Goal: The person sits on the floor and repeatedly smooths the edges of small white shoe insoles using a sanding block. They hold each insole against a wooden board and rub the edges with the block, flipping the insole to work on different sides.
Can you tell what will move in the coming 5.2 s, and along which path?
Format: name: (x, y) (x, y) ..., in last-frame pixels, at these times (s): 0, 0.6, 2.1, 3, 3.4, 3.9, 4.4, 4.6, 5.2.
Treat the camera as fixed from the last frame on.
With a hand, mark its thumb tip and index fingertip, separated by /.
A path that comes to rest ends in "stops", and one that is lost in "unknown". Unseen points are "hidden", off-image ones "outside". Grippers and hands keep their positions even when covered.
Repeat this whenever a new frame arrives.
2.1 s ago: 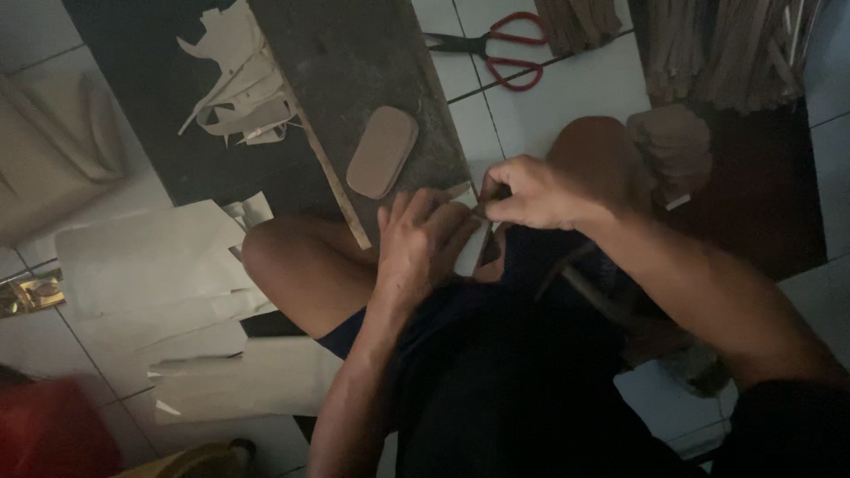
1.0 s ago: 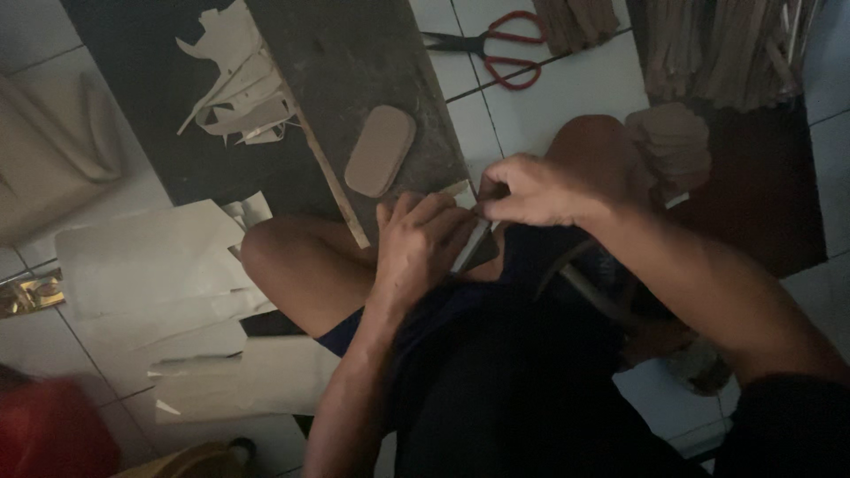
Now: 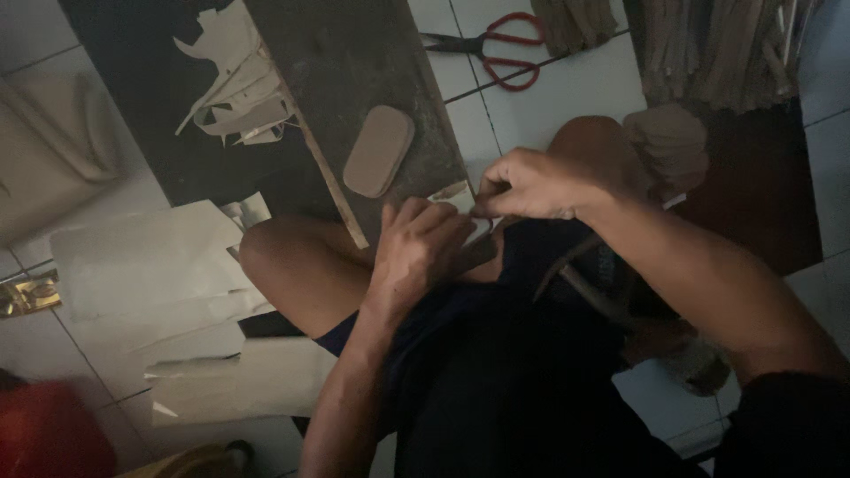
small oval insole, white and tan: (465, 231) (472, 223) (470, 220) (471, 211) (467, 216) (465, 214) (463, 215) (464, 216) (472, 240)
metal cobbler's hammer: (568, 272) hidden (555, 236) (504, 243) (508, 215) (513, 193) (515, 201) (514, 207) (571, 269)
left hand: (460, 234)/(466, 222) (466, 237)/(459, 234) (464, 248)/(467, 226) (460, 255)/(457, 237) (464, 251)/(476, 230) (465, 255)/(472, 235) (466, 255)/(469, 235) (468, 257)/(474, 239) (477, 282)/(476, 255)
right hand: (481, 212)/(492, 210) (485, 240)/(483, 216) (535, 260)/(536, 244) (491, 256)/(497, 237) (498, 229)/(503, 223) (508, 211)/(510, 196) (510, 226)/(511, 199) (502, 229)/(501, 207) (581, 305)/(589, 281)

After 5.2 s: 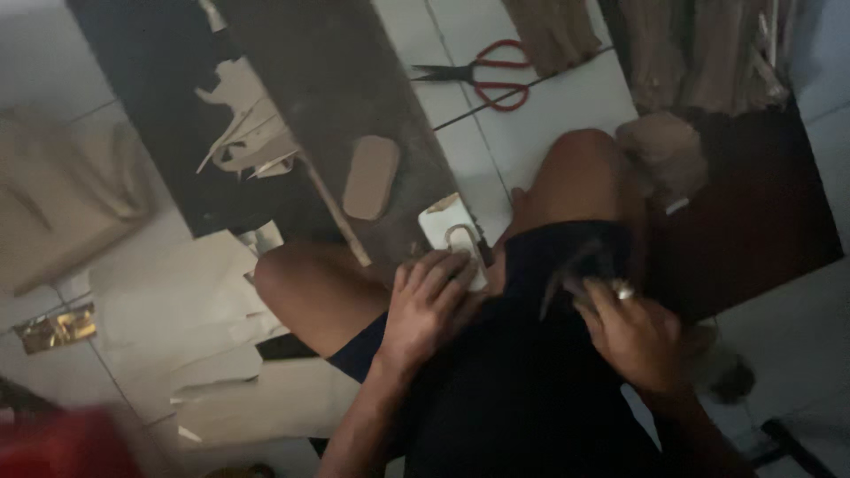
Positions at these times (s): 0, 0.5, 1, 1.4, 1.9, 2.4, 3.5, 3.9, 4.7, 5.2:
small oval insole, white and tan: (466, 255) (520, 242) (541, 245) (667, 151) hidden hidden hidden hidden hidden hidden
small oval insole, white and tan: hidden hidden hidden hidden hidden hidden (444, 243) (447, 249) (471, 239) (480, 229)
flat oval insole blank, white and tan: (371, 178) (371, 178) (371, 178) (336, 186) (339, 196) (385, 185) (350, 152) stops
metal cobbler's hammer: (574, 279) (567, 285) (560, 292) (554, 297) stops
left hand: (474, 294)/(470, 269) (495, 210)/(490, 225) (501, 217)/(506, 215) (345, 202)/(304, 167) (337, 196)/(326, 173) (368, 203)/(368, 172) (432, 251)/(424, 228) (436, 252)/(432, 236) (451, 249)/(456, 234) (457, 253)/(466, 231)
right hand: (586, 313)/(592, 289) (583, 282)/(574, 252) (569, 278)/(559, 259) (647, 184)/(642, 182) (590, 228)/(599, 208) (480, 237)/(476, 216) (459, 235)/(443, 218) (464, 237)/(453, 228) (466, 219)/(465, 218) (477, 205)/(475, 207)

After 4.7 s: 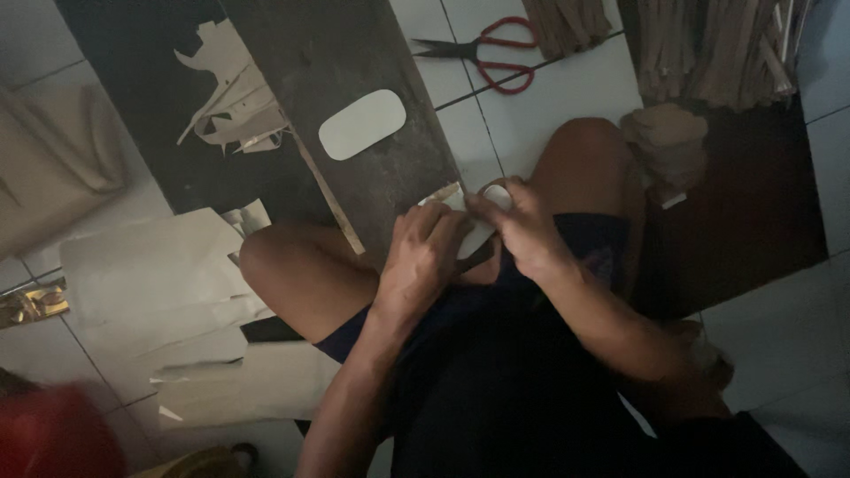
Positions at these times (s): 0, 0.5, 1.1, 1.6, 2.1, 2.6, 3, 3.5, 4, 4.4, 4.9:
small oval insole, white and tan: (481, 222) (491, 212) (483, 230) (483, 234) (487, 233) (492, 233) (495, 234) (496, 236) (495, 237) (490, 244) (488, 247)
right hand: (476, 199)/(475, 198) (488, 186)/(485, 187) (483, 217)/(481, 206) (481, 221)/(486, 217) (481, 218)/(483, 215) (477, 214)/(481, 213) (478, 216)/(481, 213) (482, 214)/(486, 208) (477, 215)/(487, 211) (480, 211)/(478, 209) (484, 217)/(485, 213)

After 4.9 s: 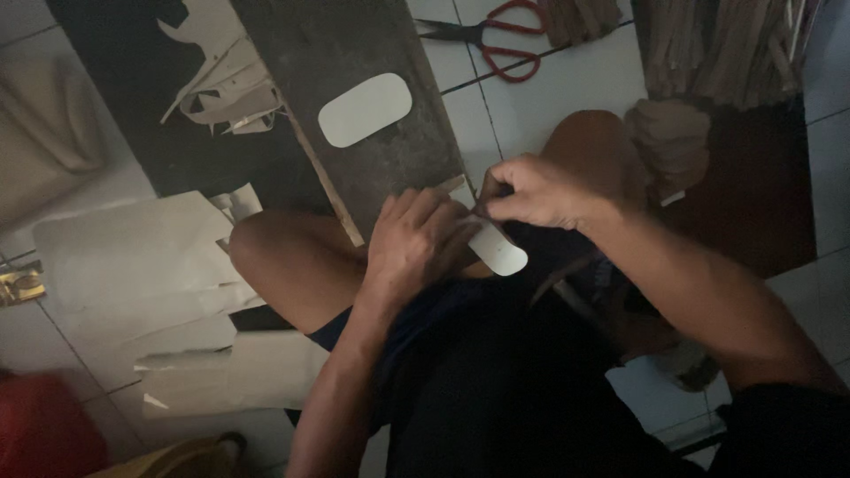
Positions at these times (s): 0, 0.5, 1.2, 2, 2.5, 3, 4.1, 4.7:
small oval insole, white and tan: (493, 246) (491, 245) (487, 247) (480, 249) (479, 249) (461, 246) (459, 245) (458, 238)
right hand: (487, 214)/(488, 210) (490, 212)/(490, 206) (475, 210)/(484, 211) (487, 212)/(487, 207) (485, 214)/(492, 208) (473, 201)/(482, 202) (481, 210)/(485, 208) (480, 209)/(483, 206)

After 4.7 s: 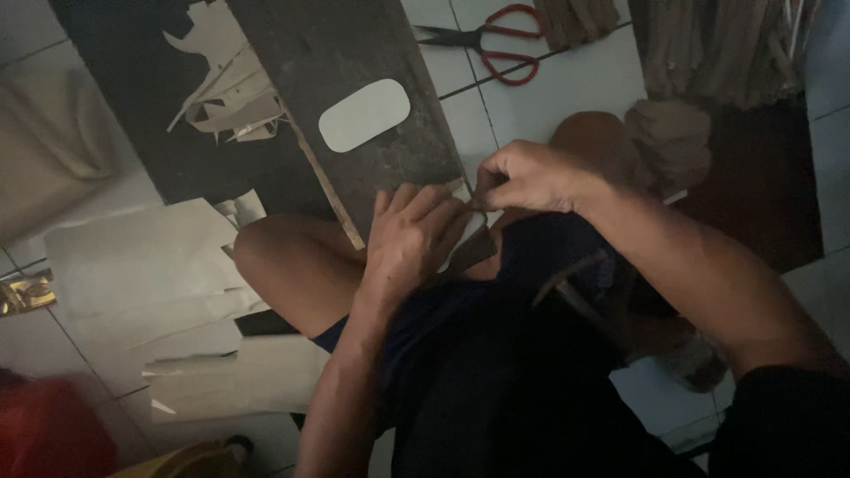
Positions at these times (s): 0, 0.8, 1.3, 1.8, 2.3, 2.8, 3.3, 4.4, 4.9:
small oval insole, white and tan: (460, 236) (463, 223) (465, 221) (474, 221) (477, 227) (483, 219) (480, 215) (467, 221) (469, 215)
metal cobbler's hammer: (566, 283) (566, 283) (566, 283) (566, 283) (566, 283) (566, 283) (566, 283) (502, 199) (500, 220)
left hand: (461, 222)/(459, 206) (458, 225)/(459, 204) (451, 231)/(464, 213) (463, 241)/(469, 220) (465, 232)/(474, 216) (466, 236)/(477, 213) (456, 247)/(467, 219) (460, 263)/(465, 239) (459, 264)/(465, 239)
right hand: (481, 207)/(484, 204) (479, 207)/(484, 203) (477, 207)/(486, 203) (475, 184)/(473, 196) (475, 183)/(478, 191) (480, 173)/(485, 177) (556, 234)/(574, 215) (497, 228)/(504, 203) (500, 246)/(506, 220)

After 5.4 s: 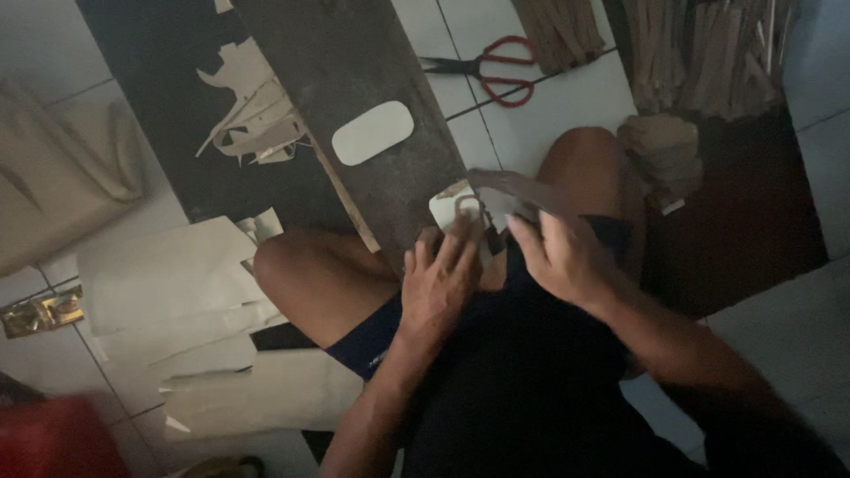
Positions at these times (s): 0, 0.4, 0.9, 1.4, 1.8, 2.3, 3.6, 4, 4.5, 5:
small oval insole, white and tan: (469, 223) (472, 225) (471, 230) (474, 231) (470, 235) (482, 222) (488, 236) (485, 236) (487, 237) (492, 237)
metal cobbler's hammer: (515, 194) (532, 227) (523, 216) (516, 222) (576, 255) hidden (570, 282) stops
left hand: (471, 261)/(472, 234) (473, 267)/(475, 238) (476, 261)/(474, 233) (467, 263)/(472, 231) (455, 268)/(468, 235) (489, 268)/(488, 248) (475, 233)/(465, 216) stops
right hand: (513, 225)/(521, 210) (508, 235)/(511, 201) (509, 243)/(511, 223) (511, 249)/(515, 237) (576, 272)/(590, 252) (533, 262)/(536, 234) (491, 227)/(492, 222) stops

